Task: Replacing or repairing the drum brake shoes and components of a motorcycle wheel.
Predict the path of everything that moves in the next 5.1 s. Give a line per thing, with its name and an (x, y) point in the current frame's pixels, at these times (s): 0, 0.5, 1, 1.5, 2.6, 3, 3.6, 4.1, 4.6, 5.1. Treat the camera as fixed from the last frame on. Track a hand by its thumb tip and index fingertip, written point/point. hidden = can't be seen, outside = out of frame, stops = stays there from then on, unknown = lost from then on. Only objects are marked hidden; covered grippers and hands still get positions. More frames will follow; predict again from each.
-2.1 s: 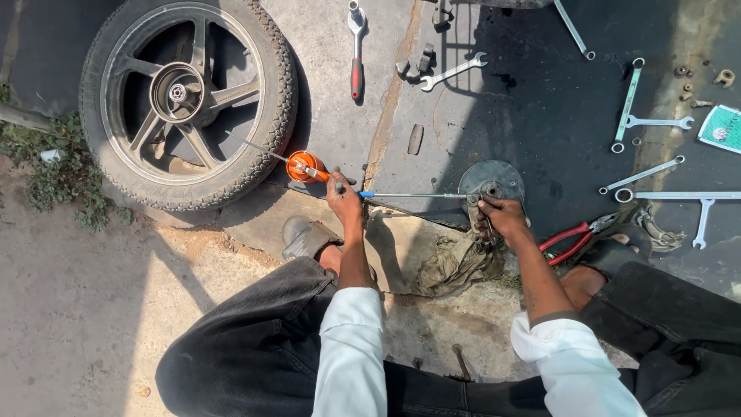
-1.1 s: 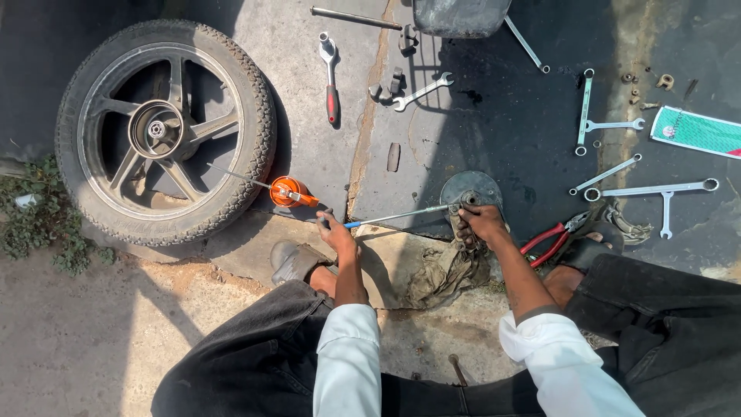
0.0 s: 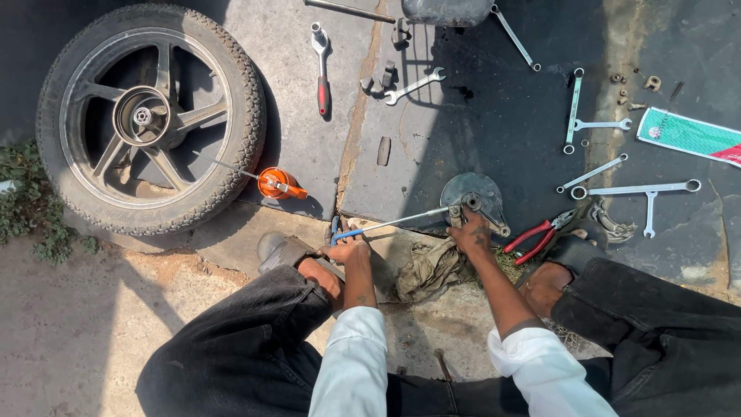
T-handle socket wrench with blue handle: (380, 226) (381, 210) (380, 217) (386, 214) (381, 221) (386, 218) (388, 215) (391, 220) stops
left hand: (314, 252)/(327, 232) (309, 231)/(320, 207) (334, 205)/(335, 214) (330, 187)/(321, 196) (358, 229)/(323, 210) (342, 201)/(338, 233) (352, 210)/(345, 230) (370, 224)/(346, 242) (365, 217)/(337, 227) (360, 217)/(336, 228)
right hand: (448, 230)/(466, 205) (451, 232)/(470, 208) (449, 229)/(469, 206) (450, 230)/(470, 209) (450, 237)/(470, 212) (454, 235)/(468, 209) (466, 223)/(470, 213) (473, 228)/(473, 218) (473, 224)/(474, 213) (490, 218)/(493, 214)

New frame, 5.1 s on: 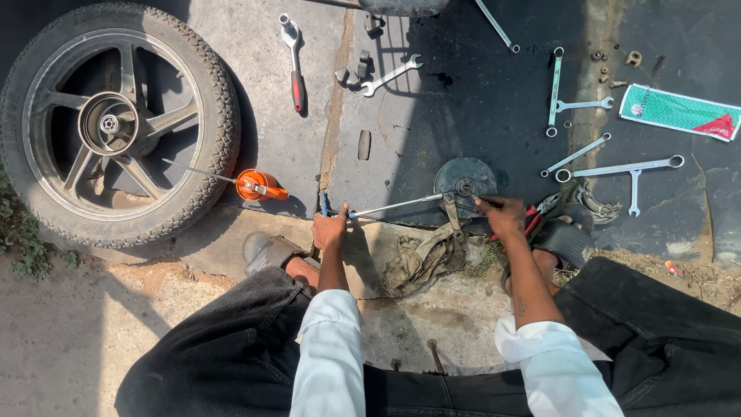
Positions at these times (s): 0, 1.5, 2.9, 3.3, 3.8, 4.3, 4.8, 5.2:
left hand: (347, 206)/(324, 219) (346, 209)/(320, 216) (354, 211)/(323, 209) (357, 201)/(336, 217) (361, 205)/(339, 212) (351, 208)/(346, 205) (350, 208)/(322, 208) (361, 189)/(331, 184)
right hand: (479, 200)/(481, 196) (477, 189)/(462, 194) (469, 158)/(473, 186) (470, 157)/(476, 186) (468, 154)/(473, 181) (473, 149)/(476, 175) (459, 165)/(470, 158) (498, 181)/(501, 185)

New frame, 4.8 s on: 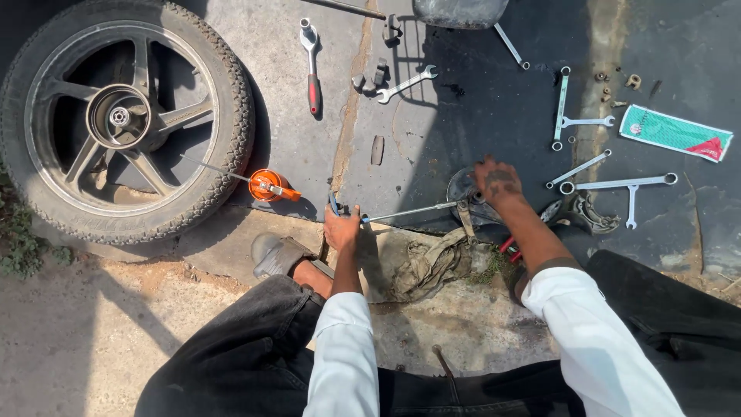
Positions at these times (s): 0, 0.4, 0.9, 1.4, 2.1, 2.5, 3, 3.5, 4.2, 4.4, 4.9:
T-handle socket wrench with blue handle: (388, 215) (396, 205) (392, 194) (395, 191) (380, 199) (389, 215) (404, 271) stops
drum brake plate with shoes and lever: (475, 195) (484, 203) (477, 201) (478, 199) (492, 194) (471, 195) (483, 212) (523, 194) (431, 204) (430, 213) (443, 220)
left hand: (358, 208)/(329, 205) (373, 189)/(342, 181) (366, 180)/(344, 181) (355, 186)/(343, 186) (334, 189)/(321, 188) (356, 209)/(329, 214) (380, 162)/(352, 152) (525, 274)/(465, 206) (368, 184)/(390, 203) (367, 188)/(388, 207) (400, 209)/(405, 211)
right hand: (469, 175)/(479, 169) (506, 194)/(508, 198) (488, 205)/(492, 208) (489, 198)/(495, 200) (519, 184)/(521, 185) (515, 182)/(558, 170) (478, 227)/(479, 218) (570, 253)/(514, 225) (497, 241)/(502, 281) (497, 248)/(519, 293) (532, 235)/(486, 291)

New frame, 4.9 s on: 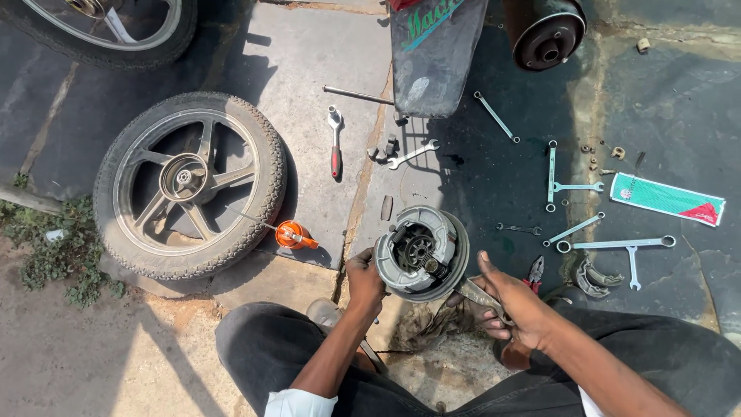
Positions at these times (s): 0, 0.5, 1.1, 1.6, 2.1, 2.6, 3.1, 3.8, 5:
drum brake plate with shoes and lever: (421, 253) (434, 230) (444, 236) (443, 232) (429, 226) (439, 232) (444, 222) (437, 225) (419, 227)
left hand: (387, 246)/(393, 250) (399, 245)/(417, 252) (422, 267)/(431, 260) (423, 269)/(429, 263) (410, 262)/(419, 260) (418, 256)/(430, 257) (414, 247)/(425, 251) (415, 257)/(422, 254) (386, 246)/(371, 226)
right hand: (484, 254)/(454, 304) (490, 229)/(463, 264) (494, 222)/(477, 252) (487, 230)/(481, 265) (470, 233)/(476, 268) (448, 274)/(448, 271) (483, 267)/(466, 274) (450, 271)/(466, 257) (441, 243)/(443, 258)

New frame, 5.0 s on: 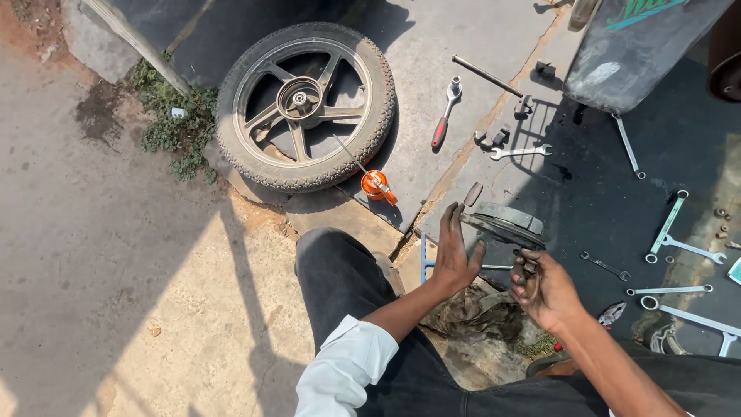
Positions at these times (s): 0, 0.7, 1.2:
drum brake plate with shoes and lever: (507, 227) (430, 213) (399, 206)
left hand: (472, 232)/(458, 209) (429, 200)/(385, 192) (372, 187)/(353, 183)

